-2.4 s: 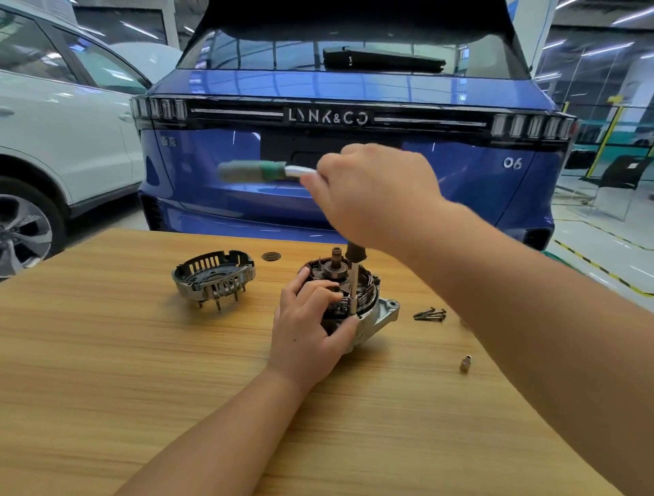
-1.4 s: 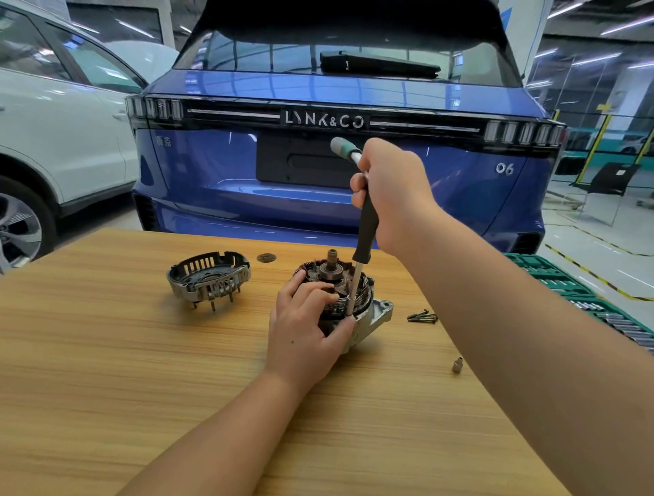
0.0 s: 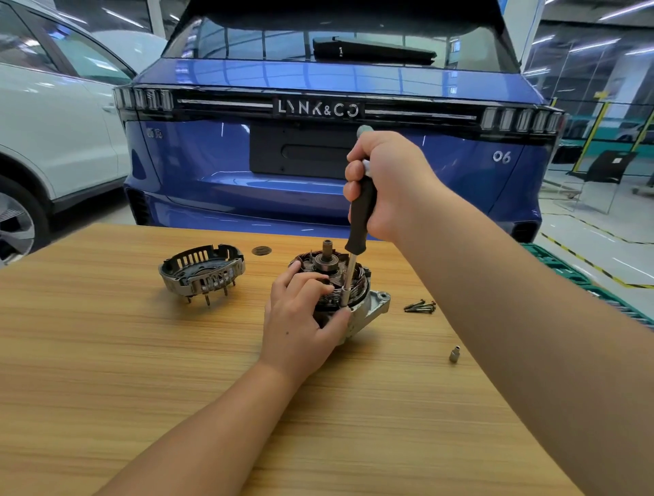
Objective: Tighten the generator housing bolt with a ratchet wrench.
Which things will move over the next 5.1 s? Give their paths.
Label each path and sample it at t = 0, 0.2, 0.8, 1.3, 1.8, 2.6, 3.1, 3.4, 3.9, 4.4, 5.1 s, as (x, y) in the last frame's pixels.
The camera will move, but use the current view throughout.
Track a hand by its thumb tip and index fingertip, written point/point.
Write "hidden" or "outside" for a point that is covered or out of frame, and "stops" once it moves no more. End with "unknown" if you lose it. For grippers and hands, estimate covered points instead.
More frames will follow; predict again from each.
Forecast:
green-handled ratchet wrench with socket extension: (367, 167) (364, 167) (353, 167) (354, 165) (349, 165) (345, 168) (349, 168) (361, 168) (333, 171) (381, 174) (351, 164)
left hand: (344, 307)/(333, 293) (345, 307)/(333, 293) (342, 308)/(330, 293) (343, 306)/(332, 289) (354, 316)/(333, 287) (348, 309)/(334, 292) stops
right hand: (350, 165)/(350, 155) (334, 168)/(317, 172) (331, 164)/(323, 161) (331, 162)/(323, 159) (340, 160)/(325, 160) (332, 162)/(311, 171) (342, 159)/(315, 157) (364, 159)/(382, 156) (364, 164)/(339, 171) (344, 145)/(369, 150) (337, 184)/(348, 154)

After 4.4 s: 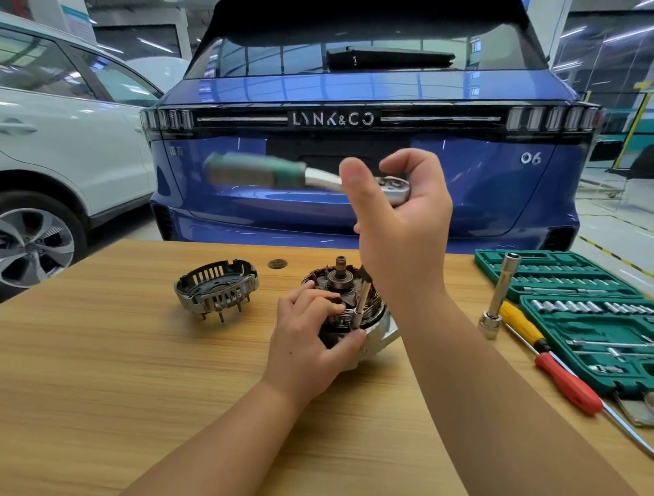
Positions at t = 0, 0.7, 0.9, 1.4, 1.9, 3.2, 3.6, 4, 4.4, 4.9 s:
green-handled ratchet wrench with socket extension: (389, 189) (359, 179) (358, 184) (387, 186) (365, 187) (397, 186) (373, 192) (386, 187) (361, 197) (369, 193)
right hand: (347, 160)/(376, 163) (344, 200)/(354, 168) (368, 198)/(339, 160) (348, 177)/(354, 190) (350, 210)/(347, 156) (354, 191)/(362, 164) (365, 196)/(348, 157) (344, 198)/(350, 161) (368, 215)/(333, 164) (331, 205)/(341, 157)

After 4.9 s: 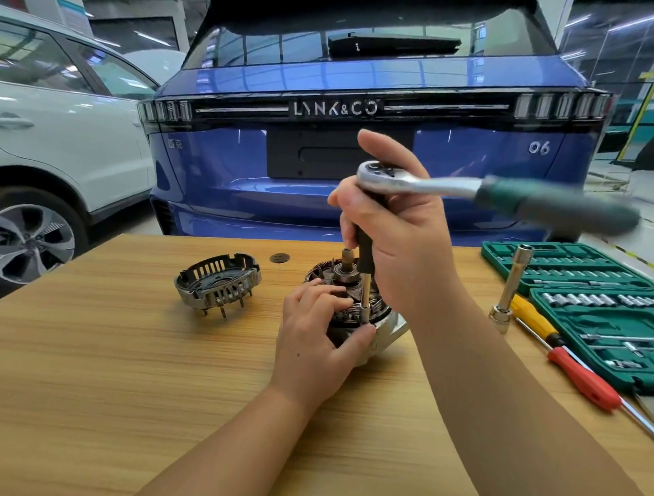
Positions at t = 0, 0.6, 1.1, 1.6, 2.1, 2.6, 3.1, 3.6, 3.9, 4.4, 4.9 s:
green-handled ratchet wrench with socket extension: (381, 178) (413, 173) (367, 183) (392, 175) (380, 180) (383, 178) (411, 170) (376, 167) (382, 168) stops
right hand: (339, 191)/(350, 138) (360, 173)/(368, 169) (362, 207)/(344, 144) (349, 196)/(355, 150) (393, 165)/(340, 155) (431, 151)/(361, 213) (382, 140)/(376, 187) (342, 198)/(349, 164) (360, 191)/(368, 150) (363, 158)/(363, 167) (341, 199)/(351, 144)

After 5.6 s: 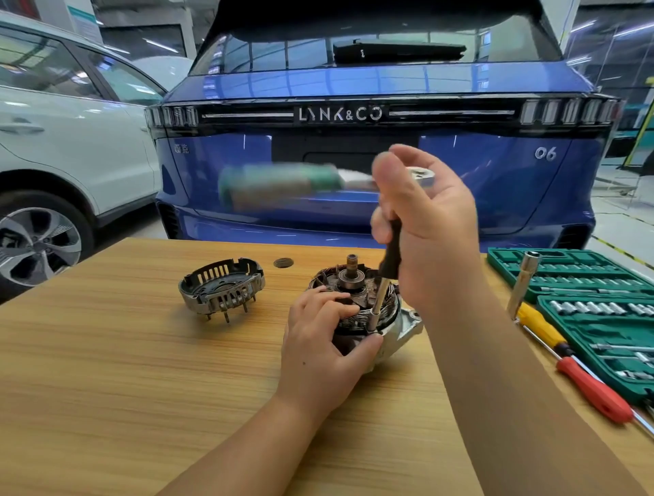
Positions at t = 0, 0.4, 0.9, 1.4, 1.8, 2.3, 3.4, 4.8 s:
green-handled ratchet wrench with socket extension: (416, 179) (395, 184) (407, 193) (437, 178) (392, 191) (417, 178) (387, 184) (414, 176)
right hand: (372, 162)/(383, 159) (351, 196)/(362, 143) (429, 187)/(359, 153) (389, 178)/(382, 160) (390, 220)/(352, 152) (372, 189)/(363, 160) (358, 203)/(364, 145) (372, 179)/(371, 178)

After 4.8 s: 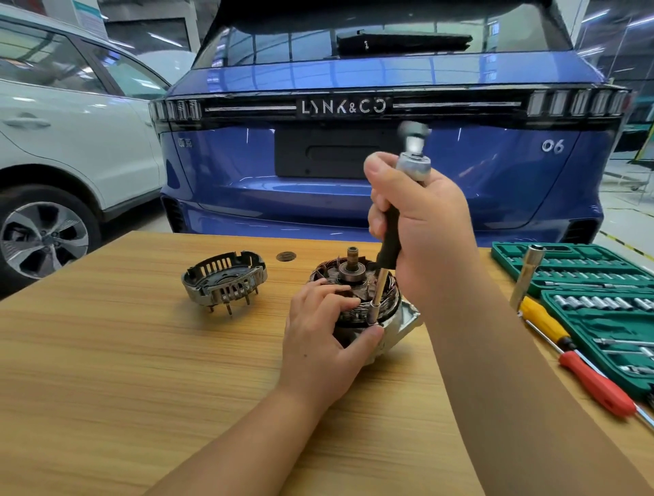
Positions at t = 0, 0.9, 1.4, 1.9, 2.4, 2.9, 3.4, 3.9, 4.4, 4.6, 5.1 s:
green-handled ratchet wrench with socket extension: (414, 166) (433, 166) (386, 173) (413, 166) (391, 173) (392, 167) (391, 169) (387, 171) (411, 168) (413, 165) (405, 164)
left hand: (378, 324)/(359, 302) (377, 324)/(360, 301) (380, 325)/(363, 300) (377, 323)/(360, 301) (379, 325)/(362, 302) (378, 323)/(360, 302) (381, 323)/(364, 299) (378, 324)/(360, 301) (383, 324)/(363, 306) (384, 325)/(366, 303) (377, 344)/(364, 300)
right hand: (371, 169)/(371, 169) (386, 163)/(387, 168) (393, 185)/(360, 140) (371, 178)/(381, 138) (406, 162)/(361, 137) (358, 185)/(366, 134) (372, 162)/(368, 144) (359, 184)/(365, 132) (372, 165)/(372, 166) (370, 180)/(368, 154) (362, 178)/(376, 155)

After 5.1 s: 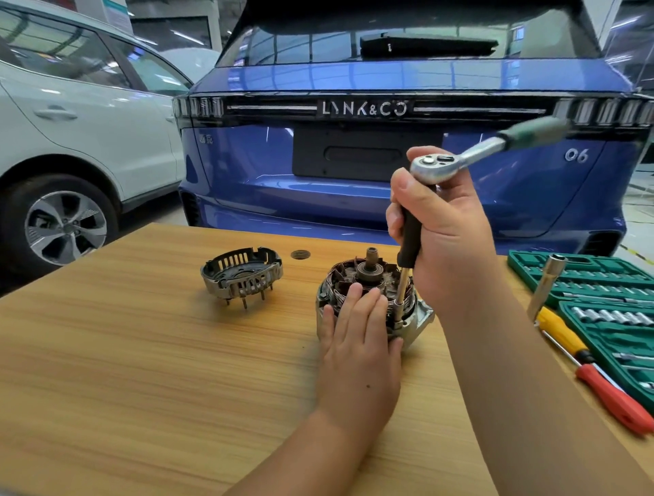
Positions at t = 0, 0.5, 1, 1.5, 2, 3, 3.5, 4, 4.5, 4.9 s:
green-handled ratchet wrench with socket extension: (433, 168) (414, 178) (440, 166) (420, 175) (441, 171) (435, 177) (420, 172) (416, 174) (455, 173) (406, 177)
left hand: (391, 346)/(380, 301) (395, 329)/(384, 298) (396, 326)/(377, 307) (398, 323)/(380, 306) (398, 322)/(380, 307) (398, 321)/(380, 306) (398, 321)/(380, 306) (400, 321)/(382, 302) (401, 320)/(381, 305) (405, 321)/(383, 303)
right hand: (390, 179)/(404, 157) (422, 161)/(387, 138) (402, 186)/(397, 159) (451, 165)/(391, 146) (393, 182)/(396, 148) (392, 182)/(413, 128) (415, 165)/(400, 151) (384, 189)/(399, 137) (407, 167)/(410, 164) (379, 201)/(387, 139)

